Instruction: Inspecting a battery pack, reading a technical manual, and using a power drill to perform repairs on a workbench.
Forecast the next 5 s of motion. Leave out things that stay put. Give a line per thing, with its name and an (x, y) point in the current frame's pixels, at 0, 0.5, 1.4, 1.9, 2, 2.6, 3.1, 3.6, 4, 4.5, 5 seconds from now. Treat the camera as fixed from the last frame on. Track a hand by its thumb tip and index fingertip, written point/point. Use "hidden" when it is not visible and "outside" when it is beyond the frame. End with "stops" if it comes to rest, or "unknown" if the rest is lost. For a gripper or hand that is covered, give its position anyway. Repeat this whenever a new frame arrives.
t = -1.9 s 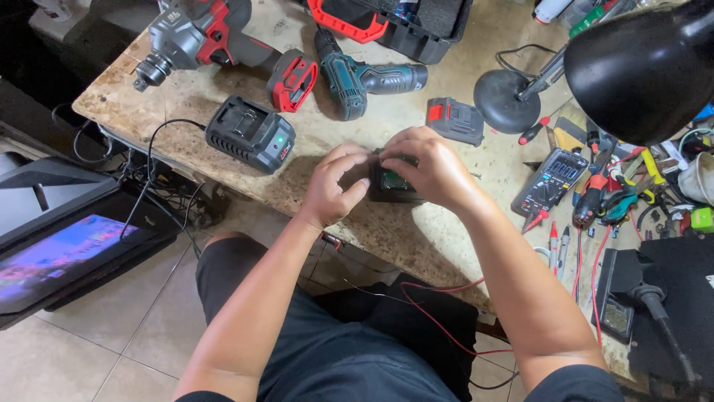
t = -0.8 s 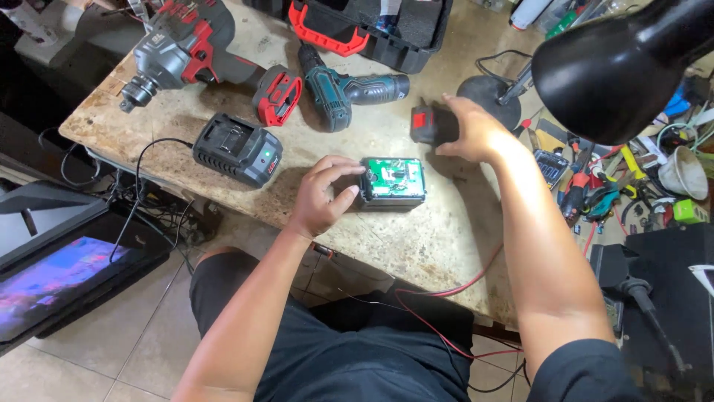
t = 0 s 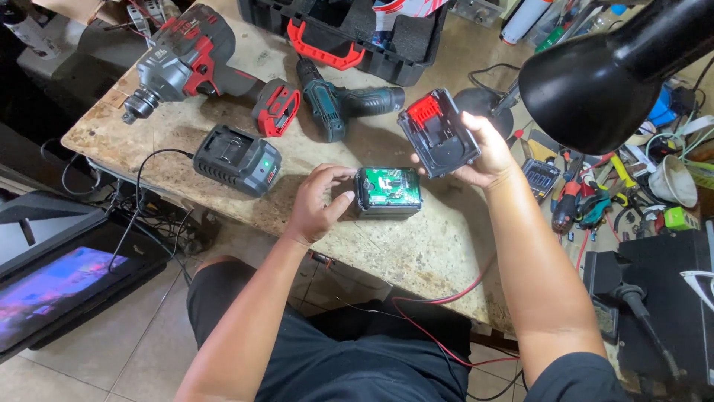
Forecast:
grey battery cover with red latch: (438, 133) (419, 148) (378, 185) (381, 186) (380, 185) (387, 184) (387, 182) (389, 183) (387, 183) (402, 185) (406, 185)
left hand: (354, 194)/(354, 174) (364, 208)/(353, 162) (371, 220)/(356, 162) (373, 219)/(363, 158) (373, 218)/(367, 163) (371, 216)/(367, 166) (379, 211)/(366, 166) (392, 213)/(373, 148) (391, 213)/(372, 148) (387, 208)/(395, 166) (388, 208)/(401, 173)
right hand: (462, 110)/(423, 119) (434, 150)/(409, 128) (392, 213)/(379, 164) (393, 214)/(378, 163) (392, 214)/(379, 163) (400, 213)/(391, 162) (398, 212)/(391, 159) (402, 212)/(380, 164) (402, 211)/(376, 175) (499, 209)/(515, 167) (420, 245)/(432, 200)

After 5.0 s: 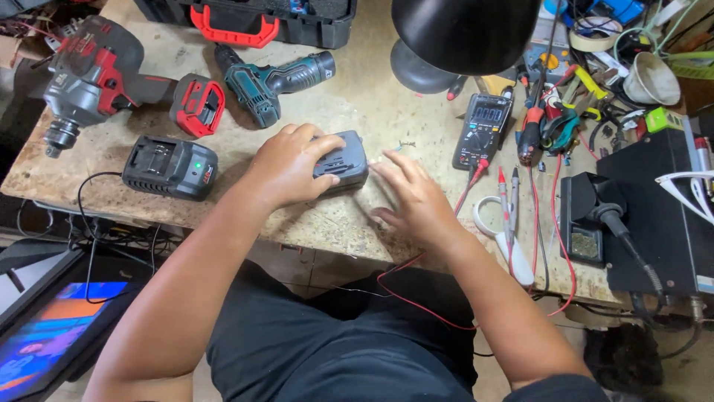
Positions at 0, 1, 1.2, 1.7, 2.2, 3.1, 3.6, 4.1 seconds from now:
dark grey battery pack body: (337, 169) (340, 137) (338, 130) (342, 169) (335, 158) (315, 173) (325, 161) (333, 155)
teal cordless drill: (254, 93) (254, 93) (254, 93) (254, 93) (254, 93) (334, 128) (514, 192) (496, 172)
left hand: (332, 183)/(339, 143) (325, 168)/(321, 107) (329, 166)/(317, 106) (345, 164)/(330, 170) (333, 146)/(322, 144) (338, 145)/(324, 153) (330, 141)/(322, 145) (336, 120)/(326, 110)
right hand: (375, 213)/(373, 165) (357, 166)/(343, 115) (352, 155)/(339, 106) (350, 135)/(347, 151) (328, 98)/(332, 82) (350, 156)/(342, 97) (496, 214)/(496, 233) (476, 183)/(476, 202)

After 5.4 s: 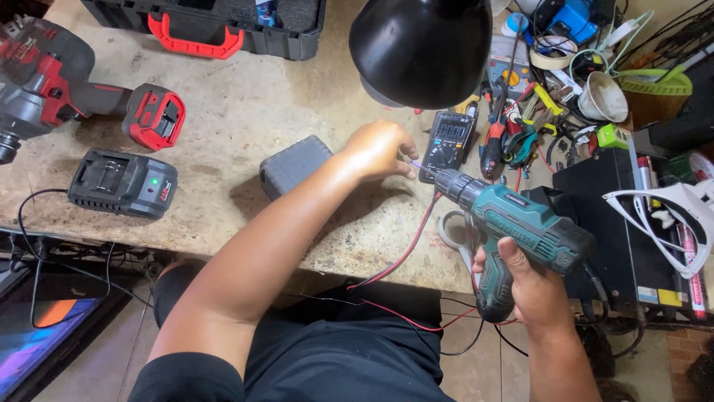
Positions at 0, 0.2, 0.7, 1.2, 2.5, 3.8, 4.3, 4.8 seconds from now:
dark grey battery pack body: (296, 168) (296, 168) (296, 168) (296, 168) (289, 174) (333, 186) stops
teal cordless drill: (520, 222) (522, 224) (506, 263) (471, 295) (465, 260) (453, 281) (444, 271) (446, 266)
small metal screw: (406, 159) (408, 162) (396, 159) (385, 156) (338, 163) hidden hidden hidden
left hand: (410, 173)/(410, 159) (413, 176)/(409, 164) (415, 150)/(413, 158) (428, 261)/(445, 222) (288, 171)/(253, 189) (344, 208)/(313, 159) (350, 211)/(318, 159) (349, 210)/(317, 157)
right hand: (505, 238)/(486, 241) (507, 245)/(495, 225) (482, 285)/(487, 255) (446, 316)/(454, 265) (486, 270)/(461, 242) (434, 312)/(434, 279) (423, 297)/(425, 267) (426, 290)/(432, 254)

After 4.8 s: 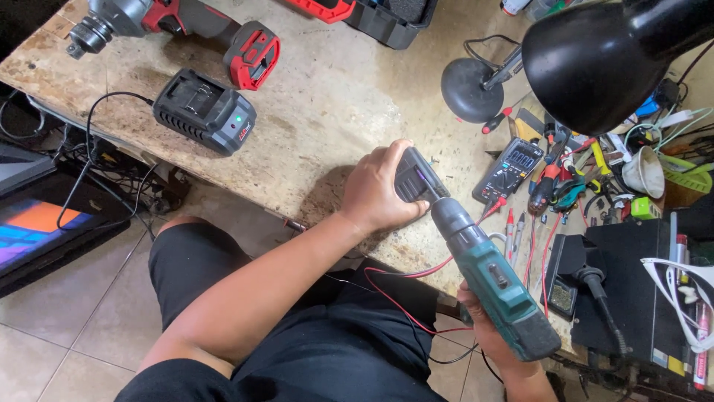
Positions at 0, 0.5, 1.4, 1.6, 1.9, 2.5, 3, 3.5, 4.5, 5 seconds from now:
dark grey battery pack body: (417, 179) (415, 177) (416, 175) (400, 145) (376, 129) (366, 130) stops
teal cordless drill: (493, 281) (493, 272) (488, 267) (505, 300) (513, 251) (526, 246) (529, 251) (525, 266) (449, 288) (426, 258)
small metal screw: hidden hidden hidden hidden hidden hidden hidden (420, 206) (372, 168) hidden
left hand: (424, 204)/(409, 145) (423, 202)/(406, 145) (427, 199)/(409, 141) (403, 169)/(390, 113) (371, 152)/(364, 104) (370, 162)/(338, 88) (373, 164)/(343, 92) (420, 206)/(422, 211) (365, 173)/(363, 163) (359, 164)/(341, 102)
right hand: (465, 299)/(477, 268) (465, 294)/(476, 263) (485, 291)/(484, 259) (514, 297)/(494, 278) (489, 257)/(476, 279) (502, 245)/(488, 263) (504, 253)/(493, 258) (502, 270)/(491, 269) (431, 303)/(397, 293) (410, 268)/(376, 270)

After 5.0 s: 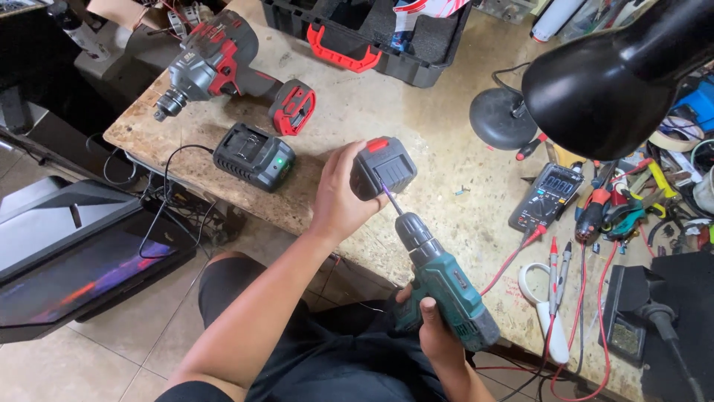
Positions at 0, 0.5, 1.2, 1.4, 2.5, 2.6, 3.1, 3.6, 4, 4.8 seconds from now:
dark grey battery pack body: (385, 168) (385, 166) (384, 164) (384, 164) (406, 162) (410, 161) (406, 167) stops
grey battery cover with red latch: (366, 170) (366, 170) (365, 170) (366, 169) (384, 155) (383, 156) (381, 162) (378, 168) stops
teal cordless drill: (448, 288) (440, 270) (434, 265) (435, 264) (544, 285) (540, 279) (543, 266) (565, 318) (563, 333) (476, 338)
small metal screw: hidden hidden hidden hidden hidden hidden (475, 190) (468, 213) (455, 222) (419, 196)
left hand: (384, 197)/(364, 143) (382, 192)/(366, 141) (388, 192)/(366, 140) (388, 192)/(366, 140) (399, 186)/(392, 125) (407, 183)/(405, 126) (432, 191)/(432, 131) (459, 200)/(466, 213) (455, 223)/(459, 214) (414, 200)/(418, 201)
right hand: (430, 297)/(401, 299) (419, 278)/(391, 287) (411, 271)/(388, 276) (411, 273)/(388, 271) (520, 282)/(505, 290) (517, 277)/(503, 282) (524, 258)/(495, 272) (544, 319)/(517, 304) (544, 337)/(527, 313) (446, 344)/(427, 320)

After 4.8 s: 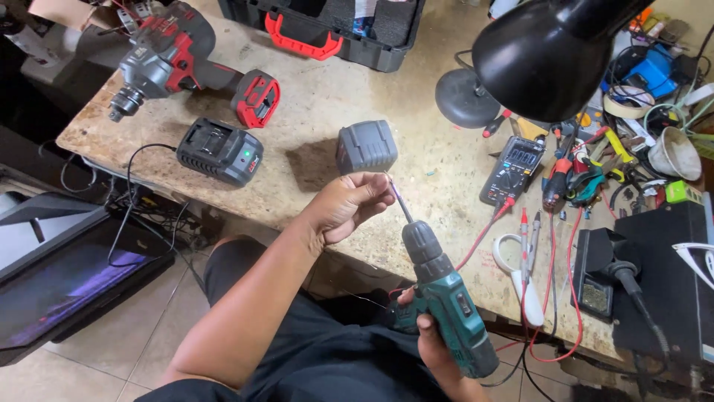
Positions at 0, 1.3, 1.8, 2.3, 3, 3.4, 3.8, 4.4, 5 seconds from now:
teal cordless drill: (452, 308) (393, 251) (393, 251) (392, 252) (415, 294) (405, 287) (383, 282) (395, 280) (398, 281)
small metal screw: hidden hidden hidden hidden hidden (304, 183) (312, 191) (328, 182) (331, 182)
left hand: (384, 181)/(388, 182) (361, 174)/(350, 124) (360, 176)/(349, 124) (360, 176)/(350, 124) (311, 146)/(311, 158) (300, 159)/(314, 158) (303, 163)/(320, 161) (324, 182)/(331, 173) (328, 180)/(334, 176)
right hand: (423, 316)/(406, 297) (364, 259)/(345, 261) (362, 256)/(347, 253) (361, 256)/(347, 254) (382, 302)/(370, 288) (374, 295)/(363, 287) (356, 296)/(353, 291) (366, 293)/(361, 288) (367, 293)/(361, 290)

